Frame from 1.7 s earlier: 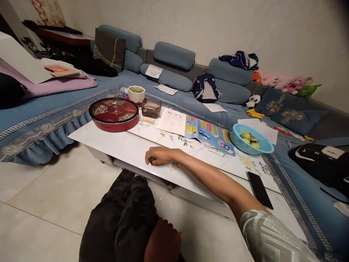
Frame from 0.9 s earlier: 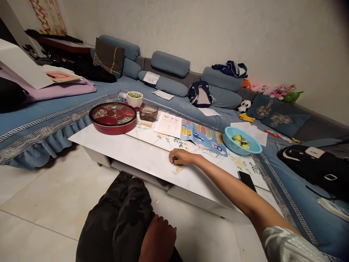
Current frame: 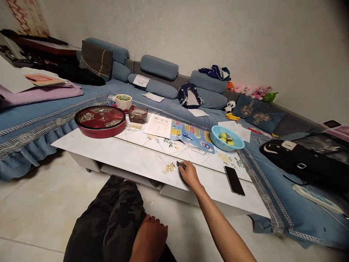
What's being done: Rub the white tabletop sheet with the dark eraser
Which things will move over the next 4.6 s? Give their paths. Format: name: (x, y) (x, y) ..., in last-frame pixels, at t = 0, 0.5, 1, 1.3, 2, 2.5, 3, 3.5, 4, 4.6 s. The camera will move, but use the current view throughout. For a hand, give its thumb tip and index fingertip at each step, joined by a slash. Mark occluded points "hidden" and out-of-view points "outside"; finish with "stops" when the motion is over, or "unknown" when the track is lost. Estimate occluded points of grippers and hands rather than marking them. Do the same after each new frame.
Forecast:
dark gray eraser cloth: (182, 165) (189, 168) (188, 166) (190, 168) (192, 170) (190, 170) (181, 175) (179, 181) (175, 183) (162, 179)
left hand: (164, 227)/(161, 233) (164, 228)/(162, 234) (165, 227)/(162, 234) (163, 228)/(161, 234) (189, 174)/(189, 175) (169, 150)/(169, 146) (153, 156)/(154, 153) (151, 154)/(154, 151) (151, 152)/(154, 149) (148, 157)/(152, 155)
right hand: (182, 166)/(180, 164) (191, 163)/(189, 161) (191, 161)/(191, 159) (192, 161)/(192, 159) (193, 167)/(191, 163) (185, 173)/(186, 165) (180, 177)/(178, 173) (178, 180)/(175, 178) (174, 181)/(171, 179) (162, 180)/(159, 177)

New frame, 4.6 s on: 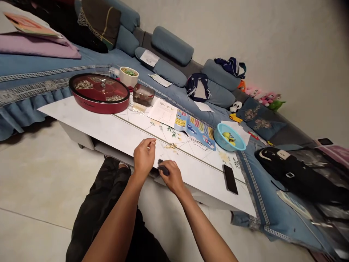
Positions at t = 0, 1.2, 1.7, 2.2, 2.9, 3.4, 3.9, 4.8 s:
dark gray eraser cloth: (163, 168) (193, 162) (187, 153) (183, 143) (175, 144) (176, 147) (178, 149) (166, 148)
left hand: (153, 143)/(157, 141) (162, 153)/(166, 151) (161, 153)/(165, 152) (162, 152)/(165, 151) (161, 150)/(165, 149) (159, 150)/(162, 149) stops
right hand: (163, 168)/(160, 165) (197, 154)/(194, 154) (185, 152)/(184, 149) (182, 143)/(180, 140) (176, 144)/(174, 142) (177, 148)/(176, 145) (178, 151)/(176, 147) (168, 151)/(168, 147)

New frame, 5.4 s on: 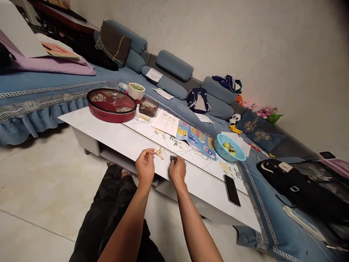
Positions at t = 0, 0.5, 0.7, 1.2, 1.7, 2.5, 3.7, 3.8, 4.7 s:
dark gray eraser cloth: (173, 159) (170, 163) (163, 163) (157, 156) (155, 151) (143, 157) (158, 137) (145, 132) (154, 142)
left hand: (151, 152)/(154, 150) (148, 151)/(151, 150) (146, 152)/(149, 150) (146, 152)/(149, 150) (143, 151)/(145, 149) (146, 148)/(143, 146) (160, 141)/(161, 140) (147, 134)/(147, 133) (152, 145)/(153, 142)
right hand: (172, 160)/(171, 156) (170, 163)/(169, 159) (165, 163)/(162, 159) (159, 159)/(156, 155) (156, 153)/(154, 151) (146, 151)/(145, 143) (207, 180)/(205, 176) (207, 180)/(206, 172) (205, 180)/(204, 172)

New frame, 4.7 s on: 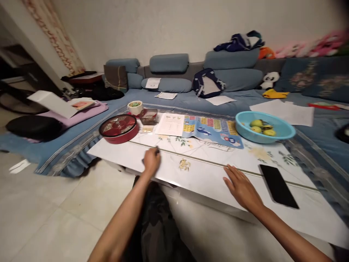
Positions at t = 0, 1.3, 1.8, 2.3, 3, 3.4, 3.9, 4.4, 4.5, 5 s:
dark gray eraser cloth: (157, 151) (110, 148) (101, 142) (101, 152) (134, 148) (154, 137) (144, 141) (164, 145) (172, 148) (192, 142)
left hand: (155, 155)/(157, 151) (111, 152)/(113, 148) (101, 142)/(103, 141) (105, 156)/(105, 154) (136, 153)/(138, 151) (152, 141)/(154, 140) (152, 143)/(150, 141) (164, 150)/(167, 148) (175, 152)/(179, 150) (191, 147)/(195, 144)

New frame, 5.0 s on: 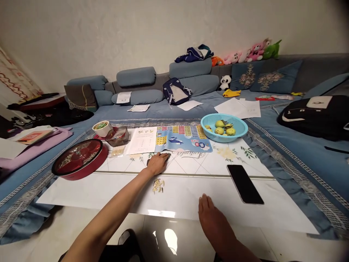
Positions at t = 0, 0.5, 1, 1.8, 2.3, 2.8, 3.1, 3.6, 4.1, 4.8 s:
dark gray eraser cloth: (165, 156) (164, 163) (151, 165) (169, 181) (170, 178) (166, 181) (162, 169) (162, 173) (161, 187) (176, 174)
left hand: (164, 161)/(168, 157) (162, 168)/(170, 163) (153, 169)/(160, 164) (162, 183)/(168, 180) (164, 179)/(170, 175) (166, 185)/(169, 183) (162, 174)/(166, 170) (161, 177)/(166, 173) (163, 190)/(164, 187) (174, 178)/(178, 175)
right hand: (206, 212)/(198, 200) (207, 208)/(200, 200) (207, 215)/(199, 199) (207, 213)/(199, 199) (208, 214)/(200, 200) (205, 215)/(200, 199) (206, 216)/(200, 199) stops

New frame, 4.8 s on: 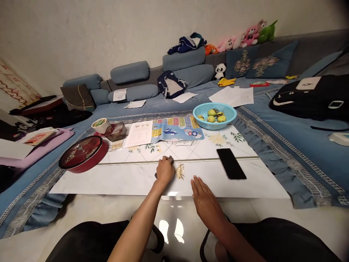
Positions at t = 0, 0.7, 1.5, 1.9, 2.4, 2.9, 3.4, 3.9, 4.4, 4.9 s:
dark gray eraser cloth: (170, 161) (176, 147) (184, 147) (181, 153) (176, 151) (186, 157) (206, 155) (205, 161) (210, 168) (182, 181)
left hand: (168, 164)/(172, 162) (176, 154)/(181, 150) (181, 152)/(190, 150) (187, 160)/(198, 164) (175, 158)/(181, 155) (185, 158)/(190, 159) (207, 156)/(208, 156) (204, 162)/(208, 161) (212, 173)/(216, 172) (190, 182)/(194, 179)
right hand: (198, 195)/(192, 181) (196, 196)/(191, 181) (199, 197)/(192, 181) (200, 197)/(192, 181) (199, 196)/(192, 180) (199, 197)/(191, 181) (196, 197)/(191, 181) (198, 198)/(191, 181) (201, 206)/(194, 193) (204, 221)/(203, 230)

